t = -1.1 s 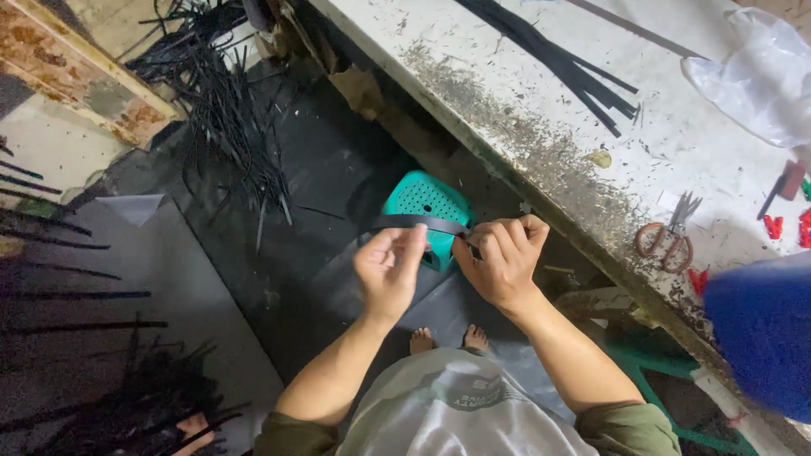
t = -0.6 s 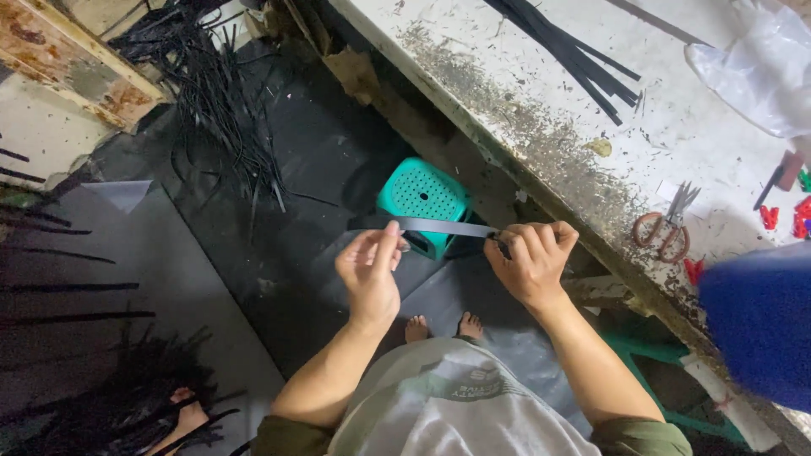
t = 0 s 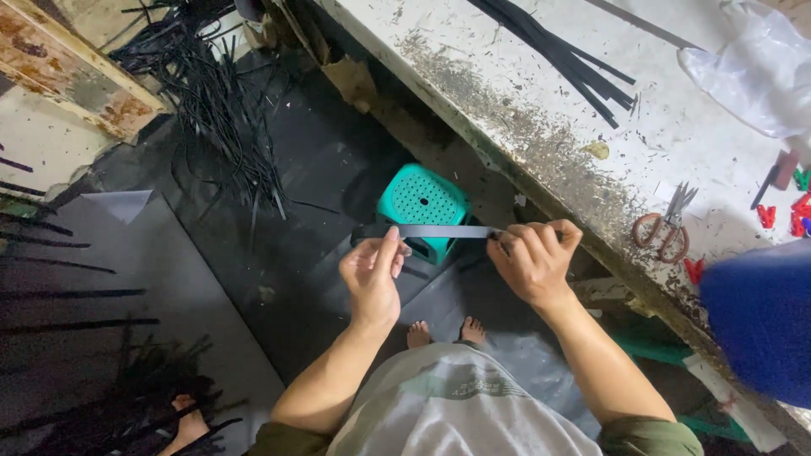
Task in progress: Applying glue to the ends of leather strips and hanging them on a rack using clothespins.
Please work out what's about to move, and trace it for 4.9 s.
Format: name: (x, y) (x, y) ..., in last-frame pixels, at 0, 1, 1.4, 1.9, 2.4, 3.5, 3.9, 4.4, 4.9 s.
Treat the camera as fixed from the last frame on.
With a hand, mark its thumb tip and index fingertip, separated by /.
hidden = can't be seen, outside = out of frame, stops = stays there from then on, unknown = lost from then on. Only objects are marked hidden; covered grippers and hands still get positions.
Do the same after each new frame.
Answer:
long black leather strip: (428, 232) (467, 224) (499, 227) (516, 226) (518, 212) (510, 107) (479, 94) (474, 190) (664, 8)
left hand: (400, 232)/(403, 244) (445, 241)/(445, 240) (481, 244)/(471, 251) (460, 252)/(458, 251) (458, 250)/(456, 249) (498, 132)/(484, 158) (465, 135)/(459, 152) (405, 128)/(402, 140) (529, 12)/(496, 55)
right hand: (494, 237)/(504, 244) (534, 218)/(540, 223) (514, 235)/(512, 242) (537, 223)/(542, 242) (572, 193)/(572, 211) (463, 222)/(481, 222) (465, 226)/(481, 237) (555, 174)/(567, 189) outside

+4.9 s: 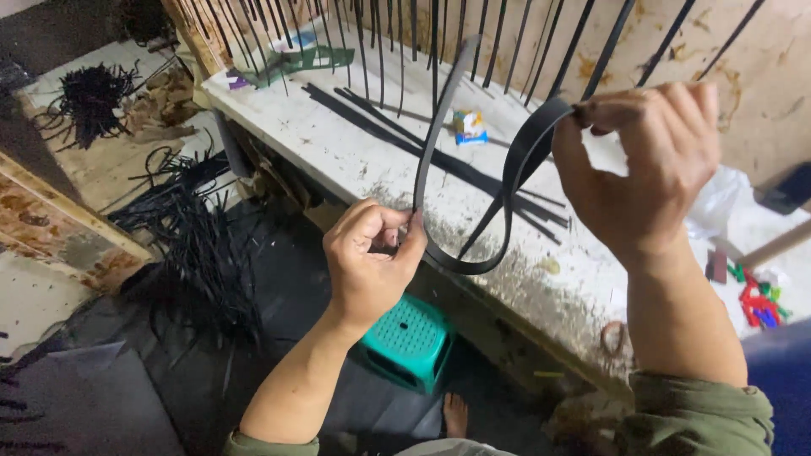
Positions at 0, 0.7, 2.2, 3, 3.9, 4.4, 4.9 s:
long black leather strip: (507, 209) (548, 24) outside outside outside outside outside
left hand: (419, 212)/(400, 243) (478, 49)/(471, 63) outside outside outside outside outside
right hand: (578, 105)/(592, 130) outside outside outside outside unknown

